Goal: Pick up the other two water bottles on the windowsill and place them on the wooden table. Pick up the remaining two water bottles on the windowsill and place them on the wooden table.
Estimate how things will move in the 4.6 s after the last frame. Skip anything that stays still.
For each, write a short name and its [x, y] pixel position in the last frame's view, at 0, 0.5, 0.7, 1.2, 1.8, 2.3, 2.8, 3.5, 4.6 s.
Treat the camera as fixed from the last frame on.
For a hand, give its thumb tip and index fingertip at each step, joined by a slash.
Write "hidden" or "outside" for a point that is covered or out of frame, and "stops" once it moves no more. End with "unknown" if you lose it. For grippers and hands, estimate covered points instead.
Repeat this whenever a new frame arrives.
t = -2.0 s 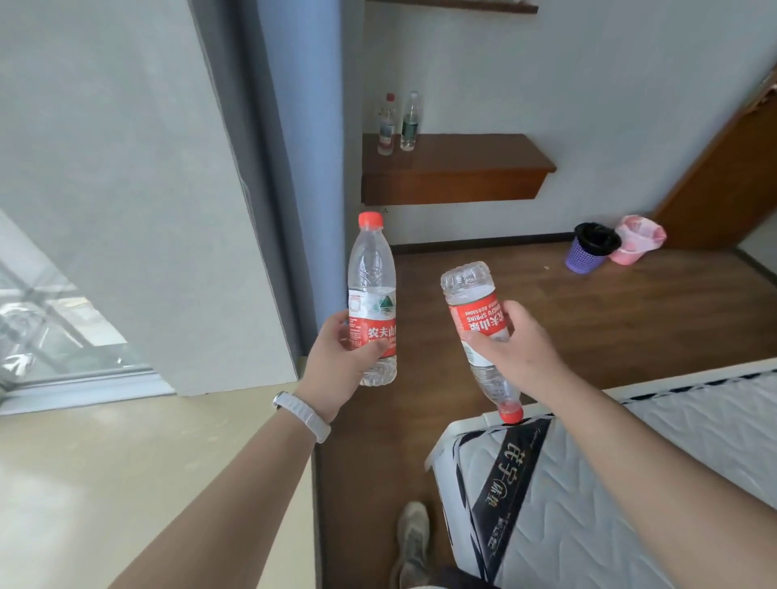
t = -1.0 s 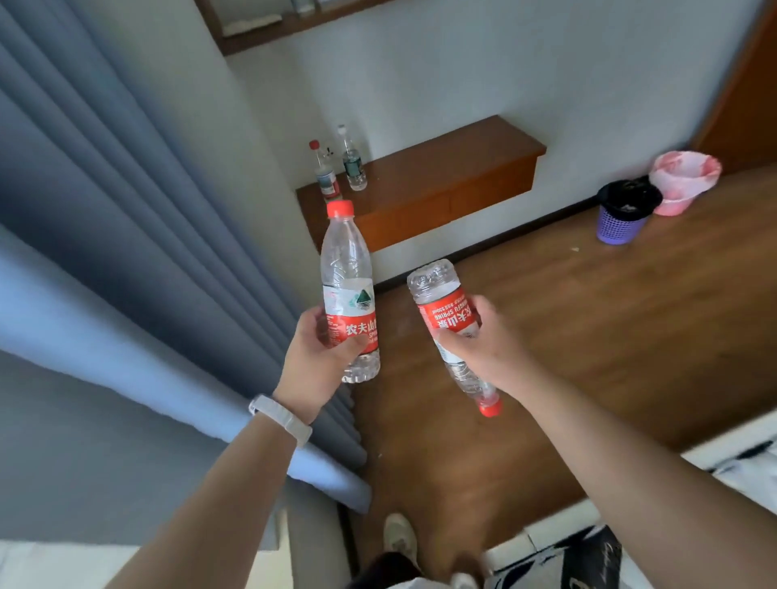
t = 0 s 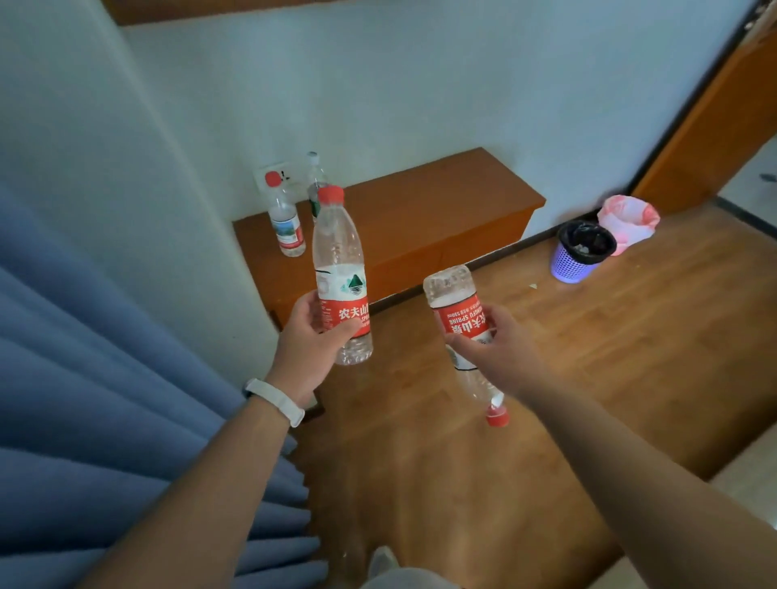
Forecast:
clear water bottle with red cap and red label: [342, 281] [326, 237] [346, 204] [363, 169] [339, 179] [332, 202] [339, 202] [347, 203] [364, 168]
clear water bottle with red cap and red label: [466, 341] [436, 271] [444, 224] [445, 189] [402, 193] [386, 207] [376, 204] [376, 200] [386, 161]
left hand: [360, 315]/[330, 287] [345, 261]/[316, 246] [366, 226]/[335, 217] [382, 190]/[347, 183] [360, 195]/[330, 192] [355, 225]/[334, 208] [359, 205]/[331, 213] [359, 220]/[336, 212] [370, 216]/[344, 209]
right hand: [441, 333]/[466, 305] [417, 270]/[432, 253] [424, 225]/[435, 210] [428, 192]/[430, 182] [388, 200]/[390, 192] [375, 216]/[379, 208] [368, 214]/[372, 203] [370, 198]/[370, 189] [388, 191]/[364, 191]

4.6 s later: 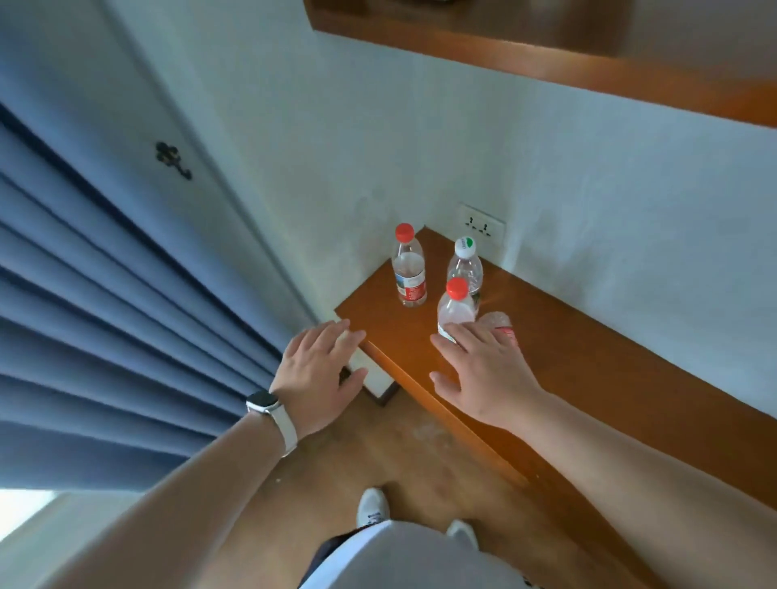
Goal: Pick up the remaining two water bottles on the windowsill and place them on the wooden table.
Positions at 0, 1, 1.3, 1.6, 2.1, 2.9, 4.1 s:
left hand: [364, 365]/[365, 329] outside outside outside outside outside outside
right hand: [430, 369]/[432, 335] outside outside outside outside outside outside

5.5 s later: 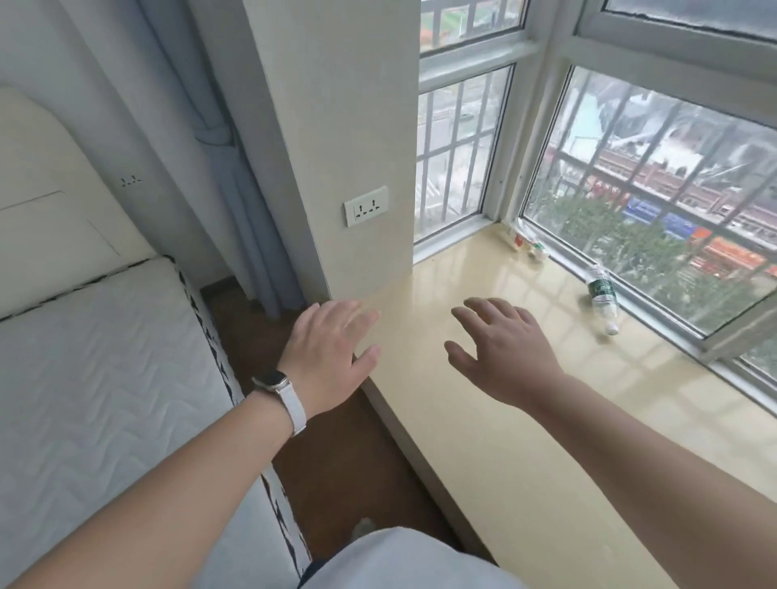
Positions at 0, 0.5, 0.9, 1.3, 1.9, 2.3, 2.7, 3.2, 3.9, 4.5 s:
square clear bottle with white cap and white-orange label: [522, 242] [522, 242] [522, 242] [522, 242] [522, 242] [522, 242] [522, 242] [524, 244] [521, 257] [528, 225]
clear water bottle with white cap and green label: [602, 298] [602, 298] [602, 298] [602, 298] [602, 298] [602, 298] [602, 298] [594, 297] [577, 293] [576, 278]
left hand: [372, 346]/[369, 320] [317, 279]/[323, 263] [373, 254]/[380, 242] [445, 218]/[451, 205] [508, 208]/[514, 204] [524, 231]/[531, 229] [519, 249]/[536, 238] [519, 247]/[535, 235] [517, 259]/[523, 242] [521, 232]/[529, 212]
right hand: [452, 350]/[463, 320] [398, 294]/[414, 272] [438, 278]/[455, 262] [518, 244]/[534, 234] [555, 238]/[568, 248] [555, 256]/[569, 258] [582, 291]/[605, 284] [583, 298]/[609, 292] [565, 291]/[588, 292] [553, 275]/[587, 276]

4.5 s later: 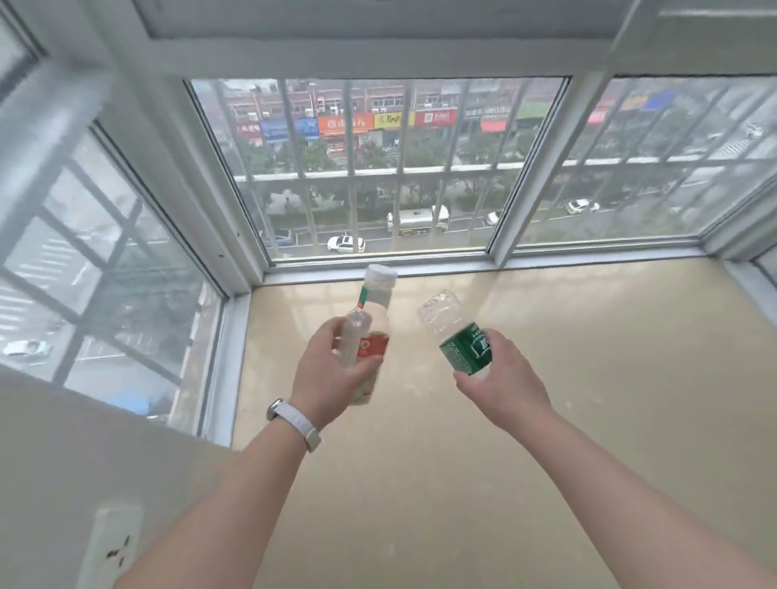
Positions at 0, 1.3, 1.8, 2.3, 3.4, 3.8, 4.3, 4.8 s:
square clear bottle with white cap and white-orange label: [368, 336] outside outside outside outside outside hidden hidden
clear water bottle with white cap and green label: [466, 347] outside outside outside outside outside hidden hidden
left hand: [379, 359]/[356, 324] outside outside outside outside outside unknown
right hand: [458, 373]/[476, 338] outside outside outside outside unknown

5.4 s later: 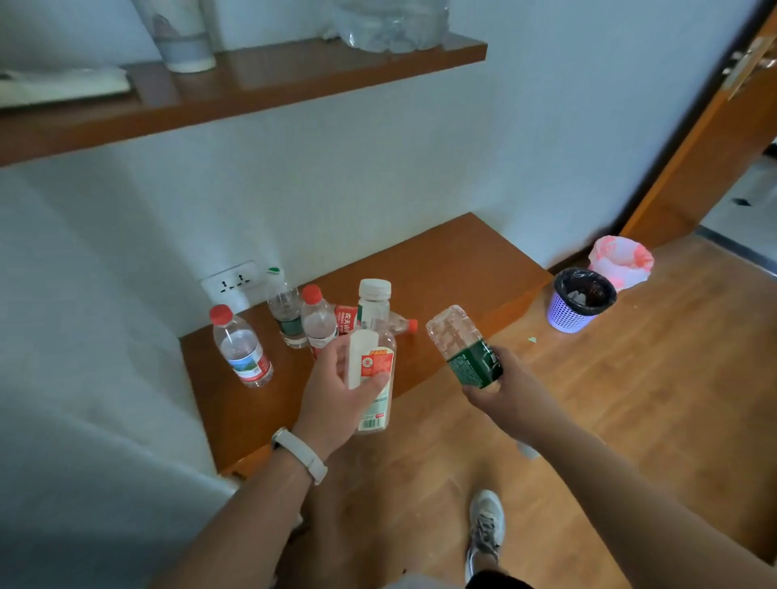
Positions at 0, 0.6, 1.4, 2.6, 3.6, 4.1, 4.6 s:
square clear bottle with white cap and white-orange label: [371, 357] [484, 257] [467, 230] [450, 221] [449, 223] [431, 229] [433, 216]
clear water bottle with white cap and green label: [475, 364] [559, 283] [525, 261] [490, 247] [477, 238] [469, 242] [467, 212]
left hand: [385, 370]/[359, 338] [501, 262]/[472, 242] [481, 233]/[460, 225] [461, 220]/[442, 217] [461, 225]/[445, 219] [443, 229]/[427, 225] [444, 219]/[424, 211]
right hand: [464, 386]/[481, 352] [551, 296]/[557, 278] [521, 274]/[523, 258] [499, 247]/[476, 240] [477, 229]/[491, 233] [463, 239]/[475, 237] [467, 225]/[468, 204]

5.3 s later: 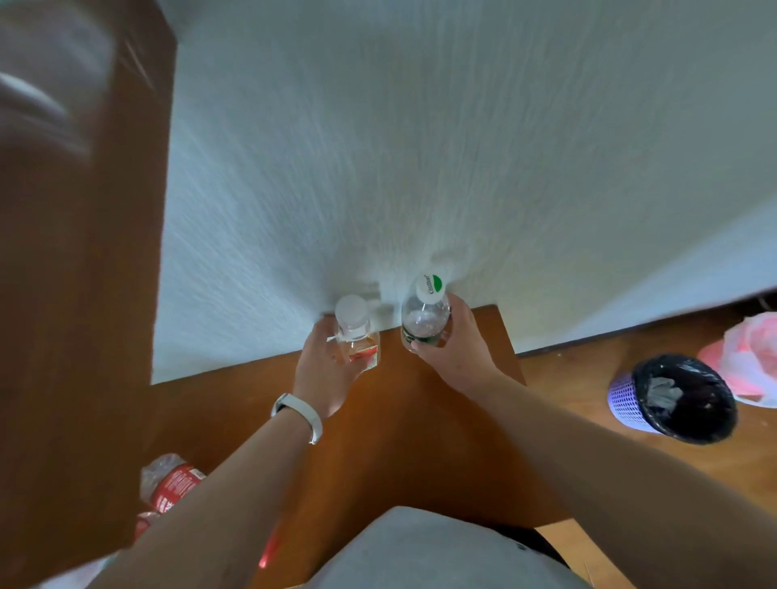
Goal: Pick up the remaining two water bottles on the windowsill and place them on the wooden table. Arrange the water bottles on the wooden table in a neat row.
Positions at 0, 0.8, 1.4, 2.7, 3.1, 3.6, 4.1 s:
clear water bottle with red cap and red label: [83, 562] [83, 562] [83, 562] [83, 562] [83, 562] [82, 560] [100, 536]
clear water bottle with red cap and red label: [186, 493] [186, 493] [186, 493] [186, 493] [186, 493] [196, 510] [198, 501]
left hand: [374, 359]/[351, 318] [369, 361]/[335, 323] [348, 420]/[323, 384] outside outside [100, 573]/[45, 570] [118, 547]/[70, 536]
right hand: [409, 342]/[436, 293] [417, 353]/[441, 301] [436, 408]/[429, 368] outside/[232, 531] outside/[205, 533] [207, 572]/[225, 496] [216, 540]/[230, 480]

